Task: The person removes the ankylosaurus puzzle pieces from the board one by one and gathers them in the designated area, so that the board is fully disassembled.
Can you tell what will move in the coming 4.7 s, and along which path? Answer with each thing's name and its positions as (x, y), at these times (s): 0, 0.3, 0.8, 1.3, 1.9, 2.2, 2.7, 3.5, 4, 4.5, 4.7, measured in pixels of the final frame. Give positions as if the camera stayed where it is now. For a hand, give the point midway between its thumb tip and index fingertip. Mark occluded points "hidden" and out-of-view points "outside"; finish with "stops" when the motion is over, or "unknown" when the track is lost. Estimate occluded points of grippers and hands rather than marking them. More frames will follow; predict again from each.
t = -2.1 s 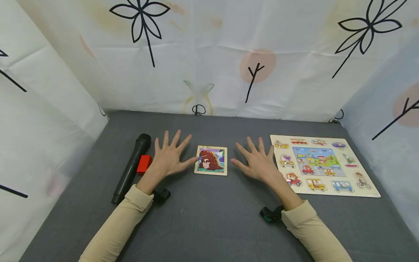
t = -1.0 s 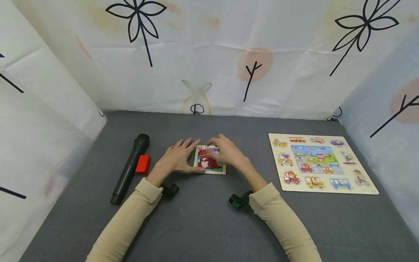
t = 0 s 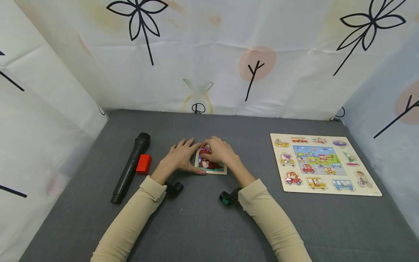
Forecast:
purple and red corner jigsaw piece: (204, 151) (204, 151) (205, 150) (204, 150) (204, 150) (205, 149) (204, 149) (212, 146) (226, 142) stops
right hand: (200, 152) (200, 152) (200, 152) (200, 152) (200, 151) (200, 150) (201, 149) (211, 146) (224, 142) stops

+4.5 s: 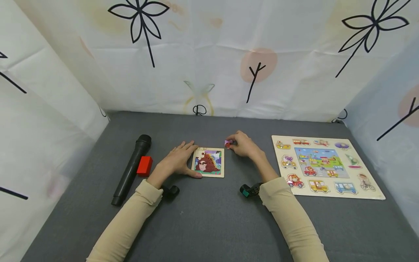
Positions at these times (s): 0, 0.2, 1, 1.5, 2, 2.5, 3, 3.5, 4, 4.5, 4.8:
right hand: (227, 143) (228, 144) (226, 142) (215, 146) (202, 154) (201, 157) (202, 157) (202, 157) (203, 154) stops

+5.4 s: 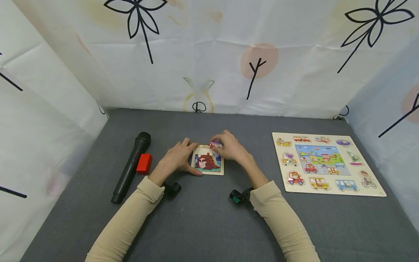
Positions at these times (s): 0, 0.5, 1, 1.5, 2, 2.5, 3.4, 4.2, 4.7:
purple and red edge jigsaw piece: (216, 145) (230, 137) (242, 140) stops
right hand: (211, 146) (226, 138) (238, 141) (239, 142) (238, 141) (233, 140) (212, 157) (212, 157) (213, 153)

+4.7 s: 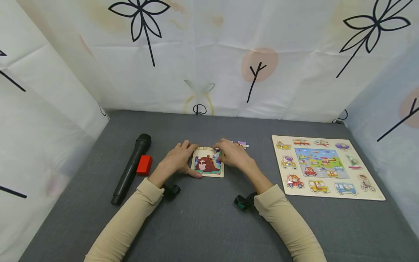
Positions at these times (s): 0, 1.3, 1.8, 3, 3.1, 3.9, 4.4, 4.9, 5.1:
blue, white and green corner jigsaw piece: (218, 151) (256, 146) (255, 146) hidden hidden (256, 145) stops
right hand: (213, 155) (253, 144) (253, 145) (237, 141) (234, 141) (199, 156) (196, 161) stops

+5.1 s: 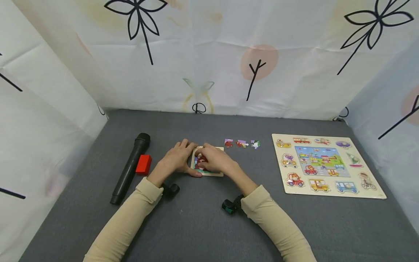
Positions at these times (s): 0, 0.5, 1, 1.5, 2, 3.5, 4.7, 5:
dinosaur face jigsaw piece: (200, 159) (199, 158) (199, 158) (199, 157) (206, 152) (230, 152) stops
right hand: (195, 162) (195, 162) (195, 161) (195, 160) (202, 155) (226, 152) (225, 153) (223, 151)

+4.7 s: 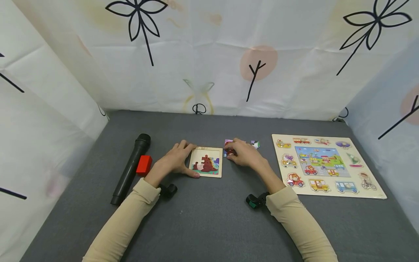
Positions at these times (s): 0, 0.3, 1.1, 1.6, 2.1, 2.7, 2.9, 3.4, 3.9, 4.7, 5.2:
dark red dinosaur body jigsaw piece: (206, 161) (206, 161) (206, 161) (206, 159) (207, 159) (206, 159) (206, 158) (206, 159) (206, 158) (210, 156) (225, 154)
right hand: (225, 154) (223, 152) (201, 154) (200, 162) (200, 164) (201, 162) (201, 162) (200, 164) (203, 161) (207, 158) (222, 155)

